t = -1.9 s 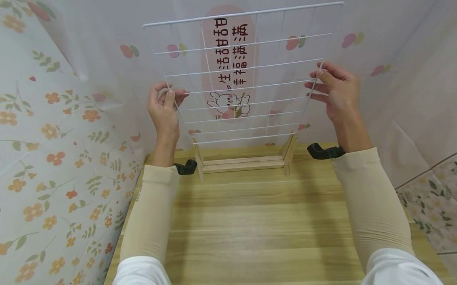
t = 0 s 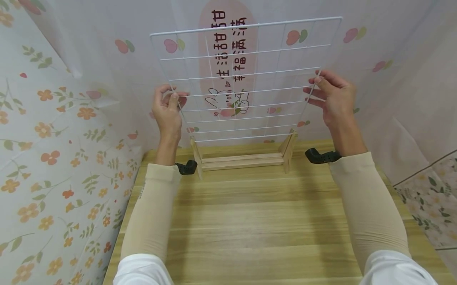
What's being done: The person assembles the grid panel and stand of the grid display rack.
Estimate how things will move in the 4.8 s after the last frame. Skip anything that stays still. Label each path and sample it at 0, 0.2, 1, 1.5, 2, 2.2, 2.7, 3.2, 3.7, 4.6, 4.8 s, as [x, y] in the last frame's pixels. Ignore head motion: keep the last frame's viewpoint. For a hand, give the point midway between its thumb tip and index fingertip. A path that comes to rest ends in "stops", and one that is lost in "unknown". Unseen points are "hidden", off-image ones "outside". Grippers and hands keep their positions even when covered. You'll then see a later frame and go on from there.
white wire grid panel: [245, 92] [245, 93] [245, 98] [245, 101] [245, 104] [245, 105] [245, 107] [245, 111] [246, 113] [245, 119] [245, 120]
left hand: [178, 89] [180, 90] [181, 95] [183, 98] [183, 101] [183, 103] [184, 105] [186, 109] [188, 111] [188, 116] [188, 116]
right hand: [319, 74] [319, 75] [315, 82] [314, 85] [312, 88] [311, 89] [311, 92] [308, 97] [308, 100] [306, 106] [305, 107]

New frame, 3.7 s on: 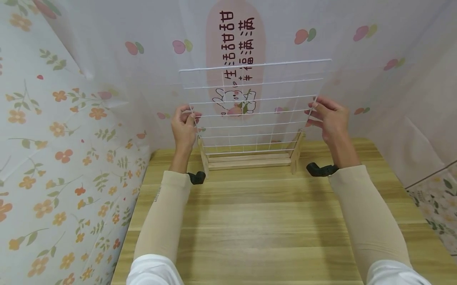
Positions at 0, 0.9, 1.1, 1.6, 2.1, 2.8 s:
white wire grid panel: [253, 113] [252, 119] [252, 120] [252, 122] [252, 124] [251, 126]
left hand: [195, 111] [196, 116] [196, 117] [196, 120] [198, 122] [198, 125]
right hand: [316, 100] [314, 105] [313, 107] [311, 109] [311, 112] [309, 115]

